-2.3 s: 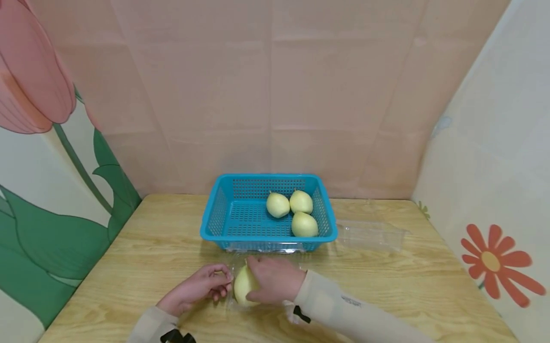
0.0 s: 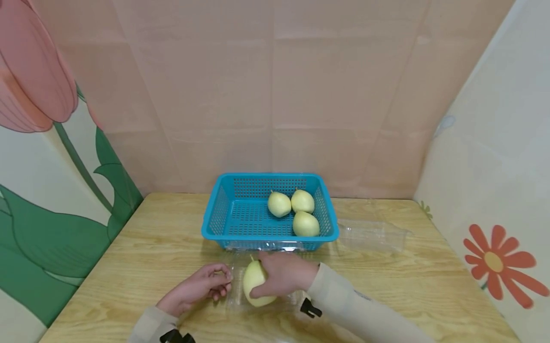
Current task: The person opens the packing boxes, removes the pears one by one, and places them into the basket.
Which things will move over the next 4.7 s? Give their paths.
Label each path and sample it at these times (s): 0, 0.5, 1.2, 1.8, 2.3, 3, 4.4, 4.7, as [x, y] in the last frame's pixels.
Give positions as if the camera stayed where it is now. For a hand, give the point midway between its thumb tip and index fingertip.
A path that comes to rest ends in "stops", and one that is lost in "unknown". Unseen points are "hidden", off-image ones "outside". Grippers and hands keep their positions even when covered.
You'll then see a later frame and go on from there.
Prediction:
pale yellow pear: [257, 284] [268, 287] [287, 289] [308, 272] [304, 233] [290, 212] [280, 224] [279, 224]
clear plastic clamshell box: [266, 282] [257, 282] stops
left hand: [241, 281] [236, 281] [229, 281] stops
right hand: [264, 280] [275, 285] [294, 286] [316, 270] [313, 230] [296, 209] [288, 217] [289, 218]

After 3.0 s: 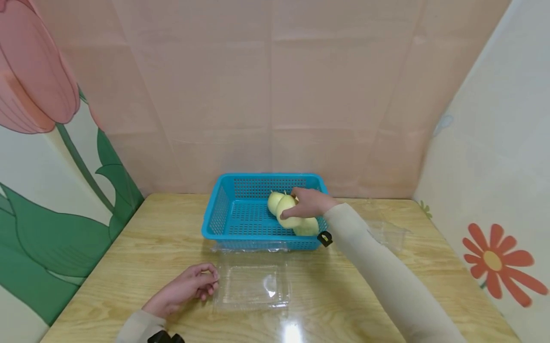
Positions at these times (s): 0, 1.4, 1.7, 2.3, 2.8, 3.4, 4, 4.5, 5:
pale yellow pear: [289, 212] [279, 223] stops
clear plastic clamshell box: [252, 280] [253, 280] [253, 280] [230, 280] [209, 280] [184, 278] [164, 265] [175, 248] [178, 236]
left hand: [228, 279] [229, 278] [229, 278] [208, 277] [188, 275] [165, 272] [144, 268] [153, 250] [153, 238]
right hand: [295, 208] [287, 216] [288, 218] [290, 222] [296, 231] [297, 238] [291, 264] [289, 276] [292, 280]

